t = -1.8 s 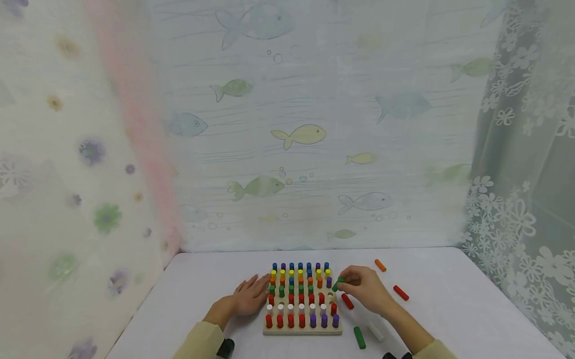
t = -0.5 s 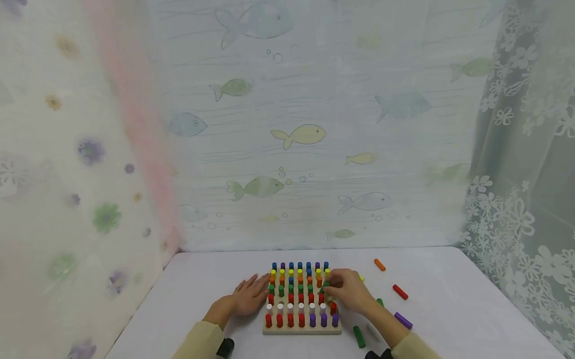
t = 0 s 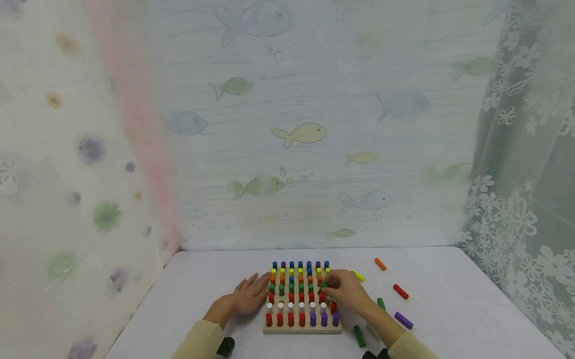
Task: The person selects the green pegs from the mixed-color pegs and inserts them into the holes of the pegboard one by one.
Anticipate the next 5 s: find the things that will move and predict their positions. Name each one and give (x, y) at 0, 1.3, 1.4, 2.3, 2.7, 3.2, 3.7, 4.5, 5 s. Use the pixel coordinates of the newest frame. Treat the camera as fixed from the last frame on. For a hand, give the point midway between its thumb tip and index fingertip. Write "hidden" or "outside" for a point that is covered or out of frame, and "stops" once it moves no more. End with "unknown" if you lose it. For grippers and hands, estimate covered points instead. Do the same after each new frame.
green wooden peg: (381, 304) (381, 304) (381, 304) (381, 304) (381, 304) (381, 304) (382, 307) (375, 303) (365, 298)
right hand: (318, 288) (320, 286) (323, 286) (364, 288) (375, 294) (378, 299) (375, 302) (366, 299) (358, 292)

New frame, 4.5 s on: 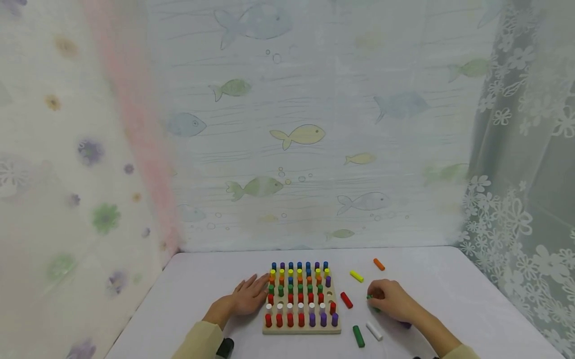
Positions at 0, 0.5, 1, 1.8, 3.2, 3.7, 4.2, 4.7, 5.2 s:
green wooden peg: (373, 303) (364, 298) (351, 290) (337, 288) (330, 289) stops
right hand: (364, 299) (357, 292) (347, 286) (334, 283) (326, 285) (325, 288) (326, 289) (340, 289) (350, 305)

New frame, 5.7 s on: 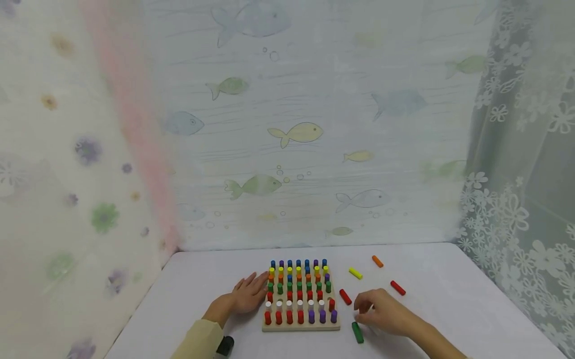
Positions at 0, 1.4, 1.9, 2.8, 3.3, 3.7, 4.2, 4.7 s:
green wooden peg: (358, 332) (358, 332) (354, 332) (350, 334) (350, 311) (342, 293) (334, 293) (332, 296)
right hand: (351, 316) (351, 321) (346, 329) (340, 329) (343, 304) (338, 288) (331, 288) (330, 293)

